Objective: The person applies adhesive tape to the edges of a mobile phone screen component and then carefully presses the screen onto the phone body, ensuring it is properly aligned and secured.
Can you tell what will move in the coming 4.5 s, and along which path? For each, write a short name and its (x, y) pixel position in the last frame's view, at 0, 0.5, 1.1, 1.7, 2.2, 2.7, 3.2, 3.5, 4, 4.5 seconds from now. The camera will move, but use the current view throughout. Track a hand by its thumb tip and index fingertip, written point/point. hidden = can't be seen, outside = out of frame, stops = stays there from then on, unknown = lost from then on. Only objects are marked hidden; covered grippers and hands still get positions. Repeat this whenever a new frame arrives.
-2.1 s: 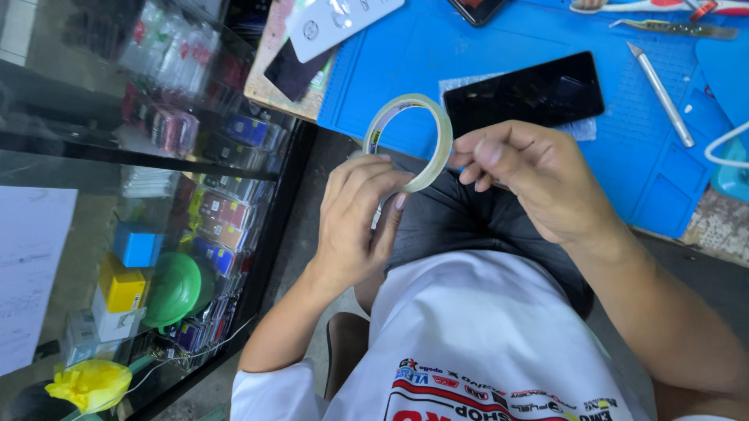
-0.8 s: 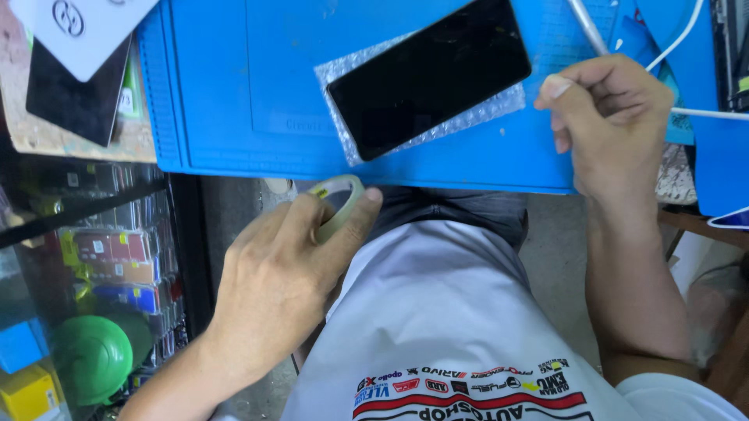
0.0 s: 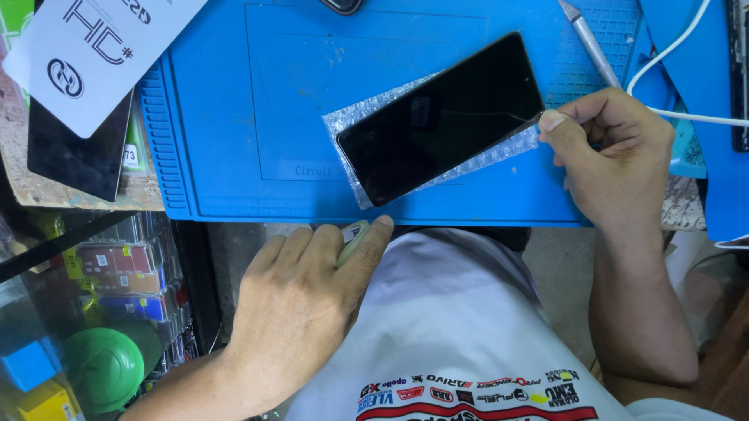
roll of clear adhesive tape: (352, 240) (347, 248) (344, 245) (346, 241) (345, 241) (342, 237) (329, 239) (331, 235) (327, 238) hidden
left hand: (346, 265)/(381, 217) (343, 276)/(372, 223) (339, 268)/(359, 220) (337, 263)/(363, 212) (337, 262)/(362, 211) (335, 260)/(356, 209) (357, 260)/(351, 215) (359, 256)/(354, 211) (359, 256)/(356, 210) (343, 248)/(360, 205)
right hand: (553, 114)/(554, 132) (553, 114)/(565, 129) (566, 119)/(568, 131) (572, 119)/(572, 131) (571, 119)/(572, 132) (562, 133)/(566, 116) (402, 239)/(386, 192) (462, 205)/(456, 164) (602, 123)/(629, 74) (691, 56)/(702, 37)

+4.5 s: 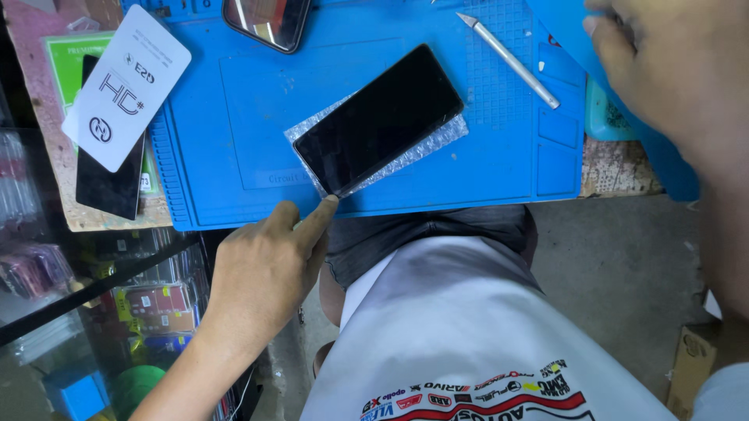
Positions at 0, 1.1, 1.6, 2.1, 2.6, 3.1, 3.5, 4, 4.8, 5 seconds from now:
roll of clear adhesive tape: hidden hidden hidden hidden hidden hidden (212, 242) (205, 196) (190, 103) (190, 103)
black smartphone with dark screen: (378, 122) (378, 122) (378, 122) (378, 122) (378, 122) (378, 122) (373, 104) (374, 105) (371, 148) (367, 144)
silver craft knife: (510, 62) (392, 219) (349, 211) (342, 209) (331, 197) hidden hidden hidden (404, 84) (404, 84)
left hand: (320, 236)/(330, 198) (305, 225)/(318, 179) (310, 221)/(315, 180) (310, 214)/(317, 181) (310, 217)/(317, 177) (295, 226)/(296, 207) (278, 221)/(271, 226) (272, 148)/(237, 93) (336, 208)/(313, 153) (332, 199)/(317, 163)
right hand: (593, 37)/(598, 20) (429, 225)/(406, 202) (380, 222)/(367, 203) (371, 212)/(369, 201) (363, 194)/(373, 187) (440, 176)/(425, 102) (410, 187)/(398, 110) (461, 145)/(459, 69) (414, 163)/(394, 138) (409, 155)/(386, 130)

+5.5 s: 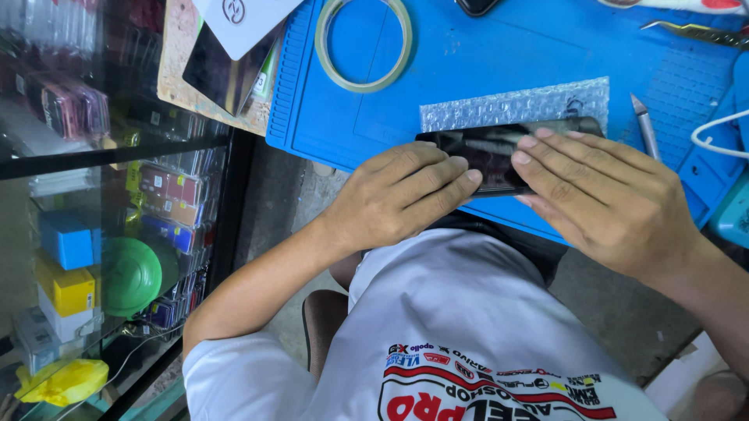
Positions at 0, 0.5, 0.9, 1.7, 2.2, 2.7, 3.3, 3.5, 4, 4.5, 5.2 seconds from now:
black smartphone with dark screen: (506, 159) (505, 160) (504, 155) (499, 152) (501, 130) (525, 134) (545, 137) (553, 132) (564, 135) (524, 144) (446, 39)
left hand: (465, 196)/(479, 171) (462, 197)/(477, 175) (471, 184)/(485, 158) (467, 178)/(460, 152) (443, 161)/(463, 139) (474, 175)/(546, 125) (473, 164)/(566, 134) (476, 159)/(573, 124) (472, 156)/(568, 124) (488, 171)/(564, 129) (451, 64)/(426, 45)
right hand: (525, 192)/(519, 156) (526, 190)/(517, 167) (539, 180)/(525, 150) (520, 195)/(529, 102) (517, 151)/(485, 134) (591, 151)/(568, 105) (616, 143)/(603, 103) (610, 131)/(623, 103) (586, 148)/(641, 73) (582, 138)/(591, 110) (579, 221)/(728, 142)

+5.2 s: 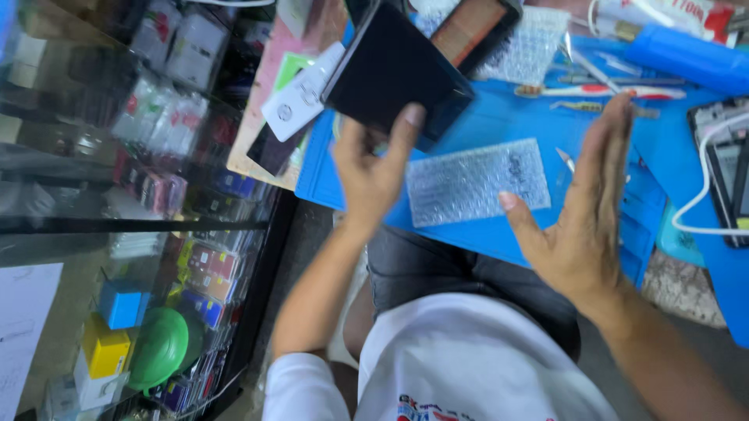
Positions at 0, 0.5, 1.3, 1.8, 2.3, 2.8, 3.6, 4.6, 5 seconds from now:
roll of clear adhesive tape: (362, 97) (362, 97) (362, 87) (390, 157) (404, 208) (416, 221) (428, 228) (416, 235) (405, 239)
black smartphone with dark screen: (398, 80) (488, 126) (488, 141) stops
left hand: (414, 107)/(398, 96) (475, 151)/(481, 133) (359, 127)/(357, 112) (381, 211)/(377, 195) (387, 262)/(402, 240) (405, 268)/(411, 253) (427, 273)/(434, 251) (441, 266)/(449, 245) (425, 271)/(429, 252)
right hand: (492, 191)/(551, 125) (523, 203)/(532, 181) (577, 221)/(576, 206) (469, 147)/(444, 122) (463, 215)/(456, 212) (467, 226)/(463, 226) (492, 245)/(497, 238) (480, 251)/(493, 231) (474, 230)/(445, 223)

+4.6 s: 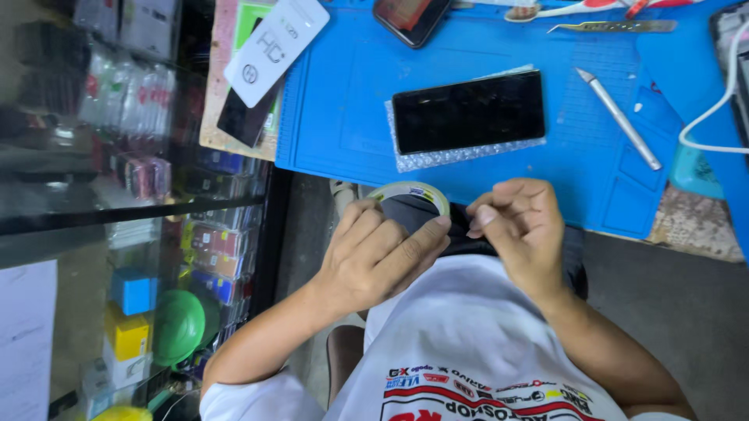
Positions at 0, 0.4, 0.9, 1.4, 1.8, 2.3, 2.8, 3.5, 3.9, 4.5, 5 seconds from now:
roll of clear adhesive tape: (407, 210) (395, 216) (380, 225) (384, 223) (379, 217) (366, 169) (374, 160) (381, 154) stops
left hand: (440, 237)/(443, 216) (425, 245)/(423, 227) (412, 251)/(408, 231) (415, 253)/(410, 232) (410, 246)/(399, 227) (375, 200)/(403, 172) (356, 180)/(395, 146) (369, 174)/(392, 144) (367, 174)/(388, 142) stops
right hand: (484, 210)/(496, 187) (472, 191)/(441, 188) (468, 211)/(460, 214) (440, 212)/(429, 212) (461, 222)/(457, 219) (540, 167)/(538, 168) (537, 146)/(540, 150) (541, 144)/(552, 152) (550, 145)/(557, 162) (547, 146)/(553, 165) (543, 143)/(549, 158)

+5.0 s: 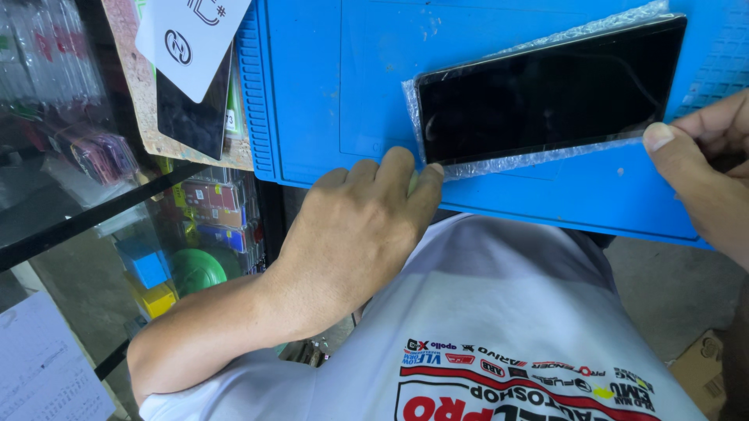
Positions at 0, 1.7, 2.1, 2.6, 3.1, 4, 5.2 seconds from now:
black smartphone with dark screen: (549, 92) (549, 92) (549, 92) (549, 92) (549, 92) (549, 92) (526, 83)
silver craft knife: hidden (607, 163) (464, 185) (490, 198) (509, 201) (739, 66) hidden
left hand: (401, 208)/(423, 168) (394, 184)/(401, 175) (402, 183)/(419, 136) (400, 183)/(420, 135) (403, 182)/(418, 138) (396, 177)/(398, 173) (367, 77)/(371, 6)
right hand: (652, 130)/(652, 145) (637, 215)/(645, 172) (494, 206)/(486, 187) (497, 203)/(476, 187) (505, 209)/(472, 186) (593, 206)/(629, 122) (589, 176)/(613, 94)

